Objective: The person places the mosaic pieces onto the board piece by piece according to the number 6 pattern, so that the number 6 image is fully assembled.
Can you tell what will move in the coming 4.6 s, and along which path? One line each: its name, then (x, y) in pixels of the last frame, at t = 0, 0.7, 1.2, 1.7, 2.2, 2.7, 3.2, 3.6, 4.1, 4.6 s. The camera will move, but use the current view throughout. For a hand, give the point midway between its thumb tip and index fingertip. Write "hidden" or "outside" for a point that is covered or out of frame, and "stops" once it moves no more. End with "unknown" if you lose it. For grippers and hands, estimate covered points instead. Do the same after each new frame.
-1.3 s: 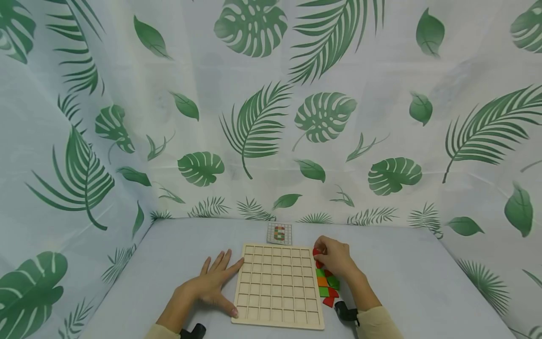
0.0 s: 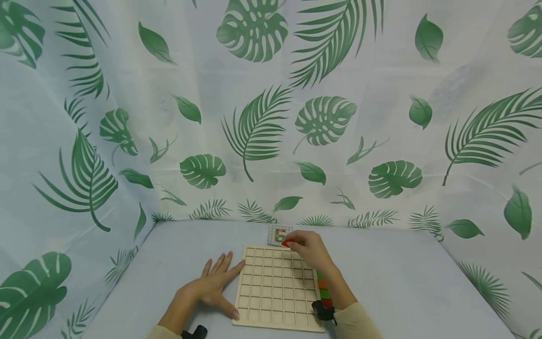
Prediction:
red quarter-circle mosaic piece: (286, 243) (274, 248) (271, 255) (269, 259) stops
right hand: (295, 241) (283, 246) (281, 251) (279, 255) (276, 256) (275, 256) (275, 256) (275, 257) (281, 253) (307, 238)

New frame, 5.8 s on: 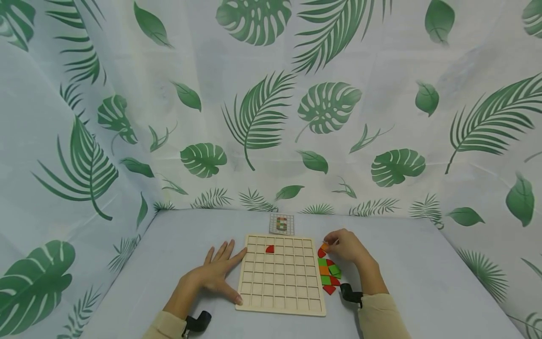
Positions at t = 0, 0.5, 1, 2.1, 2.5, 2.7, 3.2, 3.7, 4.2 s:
orange square mosaic piece: (325, 247) (325, 247) (326, 245) (293, 237) (284, 241) (281, 243) (281, 248) stops
right hand: (333, 246) (333, 247) (335, 245) (301, 234) (292, 238) (290, 241) (290, 244) (288, 245) (284, 247)

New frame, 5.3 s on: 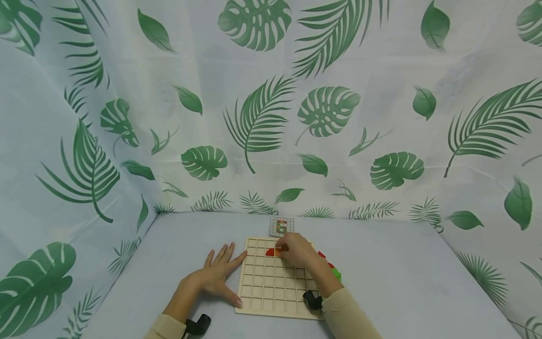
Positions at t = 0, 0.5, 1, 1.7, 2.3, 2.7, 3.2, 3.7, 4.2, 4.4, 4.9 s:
red quarter-circle mosaic piece: (322, 255) (322, 255) (322, 255) (322, 255) (319, 255) (319, 254) (324, 243) (319, 233) (310, 233) (305, 234) (294, 244)
right hand: (286, 252) (289, 250) (309, 244) (328, 251) (328, 257) (328, 255) (330, 245) (324, 235) (316, 233) (310, 234) (302, 241)

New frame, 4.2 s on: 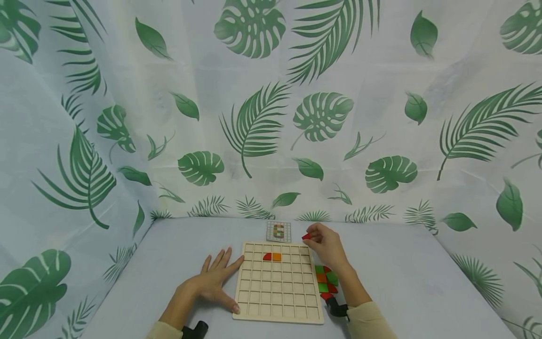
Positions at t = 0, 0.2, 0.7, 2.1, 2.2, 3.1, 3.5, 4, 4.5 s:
red quarter-circle mosaic piece: (307, 236) (301, 238) (291, 247) (286, 257) stops
right hand: (313, 236) (307, 238) (299, 244) (293, 255) (293, 255) (291, 257) (294, 255) (307, 247) (316, 249)

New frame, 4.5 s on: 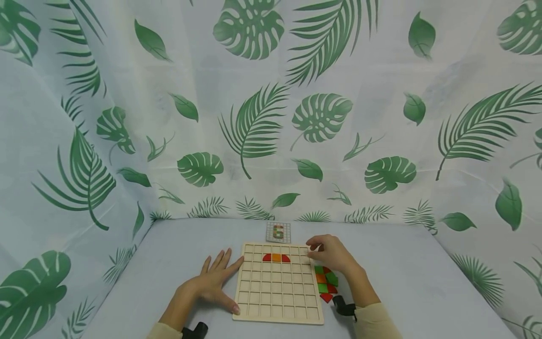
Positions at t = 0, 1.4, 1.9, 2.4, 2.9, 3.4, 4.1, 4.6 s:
green square mosaic piece: (318, 270) (318, 269) (319, 268) (316, 257) (308, 249) (297, 244) (282, 245) (275, 252)
right hand: (316, 249) (326, 269) (327, 267) (323, 255) (315, 246) (304, 242) (290, 242) (283, 249)

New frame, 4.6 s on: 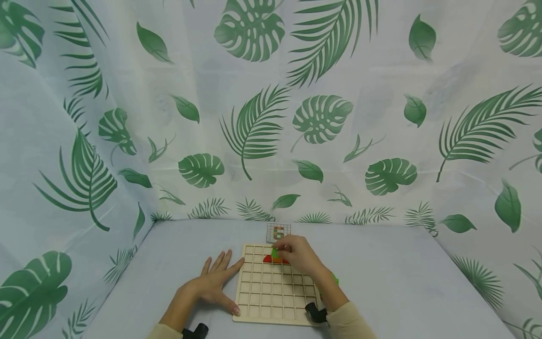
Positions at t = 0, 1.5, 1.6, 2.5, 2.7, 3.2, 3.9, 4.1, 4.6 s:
green square mosaic piece: (275, 253) (267, 267) stops
right hand: (284, 251) (275, 264) (275, 264) (276, 267) (276, 269) (280, 260) (307, 251) (311, 253) (318, 259)

